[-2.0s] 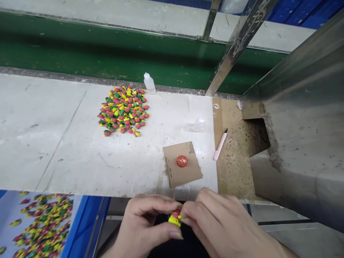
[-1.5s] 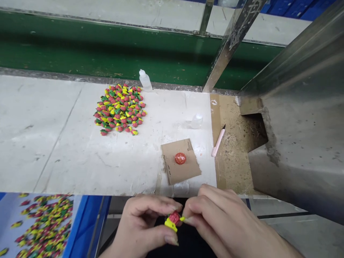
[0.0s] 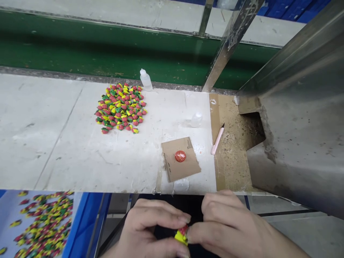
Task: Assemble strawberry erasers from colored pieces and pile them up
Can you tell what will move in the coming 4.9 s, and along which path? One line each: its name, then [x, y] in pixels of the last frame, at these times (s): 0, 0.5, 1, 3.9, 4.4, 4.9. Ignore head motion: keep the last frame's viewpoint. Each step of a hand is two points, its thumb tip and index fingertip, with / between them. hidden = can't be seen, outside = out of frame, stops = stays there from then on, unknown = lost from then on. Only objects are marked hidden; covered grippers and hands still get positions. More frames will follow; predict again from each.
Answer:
red, green and yellow strawberry eraser: [182, 234] [182, 234] [189, 235] [181, 110] stops
red, green and yellow strawberry eraser: [105, 130] [105, 130] [105, 130] [105, 130] [95, 137] [155, 179]
left hand: outside/[193, 226] outside/[191, 226] outside/[181, 209] [103, 132]/[99, 128] [103, 135]/[99, 137] [155, 168]/[160, 171]
right hand: [200, 233]/[189, 241] [199, 232]/[187, 237] [198, 244]/[190, 237] unknown

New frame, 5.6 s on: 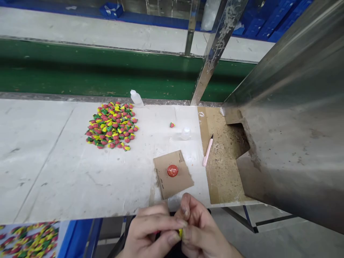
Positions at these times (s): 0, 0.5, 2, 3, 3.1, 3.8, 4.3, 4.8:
red, green and yellow strawberry eraser: [157, 231] hidden hidden [153, 164] [144, 171] [143, 204] [146, 206] [141, 202]
small yellow eraser piece: [181, 232] [177, 233] hidden [177, 201] [180, 197] [185, 181] [175, 175] [176, 175]
left hand: [177, 244]/[186, 230] [174, 244]/[187, 228] [172, 248]/[180, 236] [157, 160]/[162, 159] [151, 167]/[156, 164] [150, 203]/[151, 198] [155, 210]/[152, 205] [146, 208]/[145, 193]
right hand: [182, 237]/[186, 216] [181, 238]/[182, 214] [173, 235]/[179, 230] [180, 198]/[178, 206] [183, 194]/[181, 202] [191, 180]/[188, 181] [179, 177]/[178, 179] [178, 176]/[178, 176]

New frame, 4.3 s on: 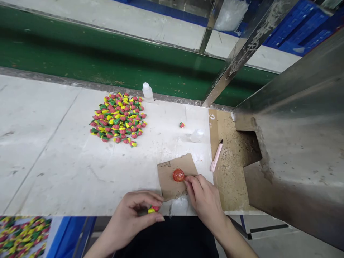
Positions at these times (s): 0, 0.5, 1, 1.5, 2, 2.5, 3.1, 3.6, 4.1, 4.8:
red, green and yellow strawberry eraser: [154, 209] [149, 205] [160, 240] [164, 244] [164, 240] [165, 241] [168, 246] [171, 249] [173, 254] outside
small yellow eraser piece: [184, 178] [184, 178] [178, 239] [170, 240] [169, 240] [171, 239] [176, 241] [178, 247] [177, 257] hidden
left hand: [162, 215]/[160, 209] [154, 211]/[152, 195] outside/[158, 224] outside/[160, 233] outside/[161, 232] outside/[162, 234] outside/[165, 237] outside/[169, 239] outside/[174, 243] outside/[175, 236]
right hand: [188, 181]/[186, 182] [188, 180]/[186, 180] [191, 232]/[185, 236] [183, 238]/[174, 242] [181, 239]/[173, 243] [183, 238]/[175, 243] [189, 238]/[182, 243] [191, 244]/[182, 248] [190, 249]/[180, 254] outside/[180, 251]

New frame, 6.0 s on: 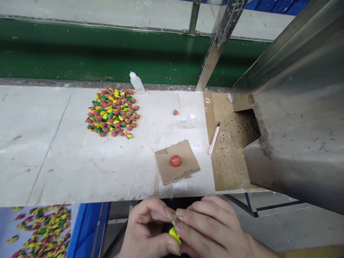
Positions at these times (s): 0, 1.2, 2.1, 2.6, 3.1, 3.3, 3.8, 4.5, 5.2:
red, green and yellow strawberry eraser: [175, 233] [181, 235] [179, 224] [157, 191] [171, 181] [171, 181] [156, 211] [167, 214] [168, 219]
small yellow eraser piece: hidden hidden [182, 227] [187, 165] [183, 178] [181, 185] [174, 217] [171, 216] [175, 218]
left hand: [179, 252]/[166, 222] outside/[172, 220] [187, 242]/[176, 212] [162, 194]/[154, 187] [175, 183]/[173, 178] [174, 183]/[174, 178] [155, 227]/[152, 200] [171, 229]/[164, 209] [168, 228]/[164, 201]
right hand: [182, 243]/[175, 227] [197, 240]/[190, 236] [189, 223]/[187, 223] [193, 164]/[192, 166] [191, 162]/[186, 164] [191, 162]/[186, 165] [186, 210]/[182, 221] [187, 214]/[180, 220] [189, 214]/[183, 220]

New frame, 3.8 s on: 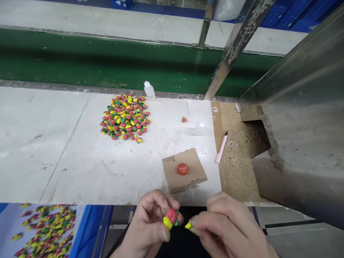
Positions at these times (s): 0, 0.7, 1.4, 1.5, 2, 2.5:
red, green and yellow strawberry eraser: [170, 218] [180, 221] [183, 227] [183, 227] [184, 226] [188, 234]
small yellow eraser piece: [189, 225] [186, 225] [190, 226] [190, 225] [188, 230] [193, 241]
left hand: [170, 234]/[165, 206] [184, 238]/[177, 216] [185, 236]/[178, 208] [184, 236]/[178, 209] [187, 240]/[180, 213] [197, 254]/[186, 219]
right hand: [201, 219]/[197, 230] [204, 223]/[192, 229] [205, 223]/[196, 229] [207, 227]/[196, 231] [211, 227]/[197, 236] [200, 232]/[204, 243]

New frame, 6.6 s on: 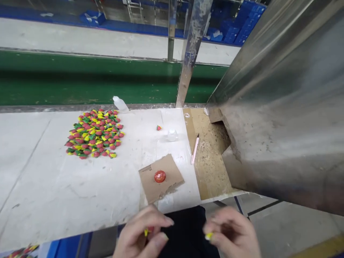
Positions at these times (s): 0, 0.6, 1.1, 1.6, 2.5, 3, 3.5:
red, green and yellow strawberry eraser: [149, 231] hidden hidden hidden [134, 211] [128, 219] [141, 248]
small yellow eraser piece: hidden [167, 257] outside [163, 212] [165, 176] [165, 178] hidden
left hand: [163, 233]/[168, 223] outside/[171, 248] outside outside/[164, 250] [142, 212]/[138, 208] [142, 224]/[131, 211] outside/[149, 233]

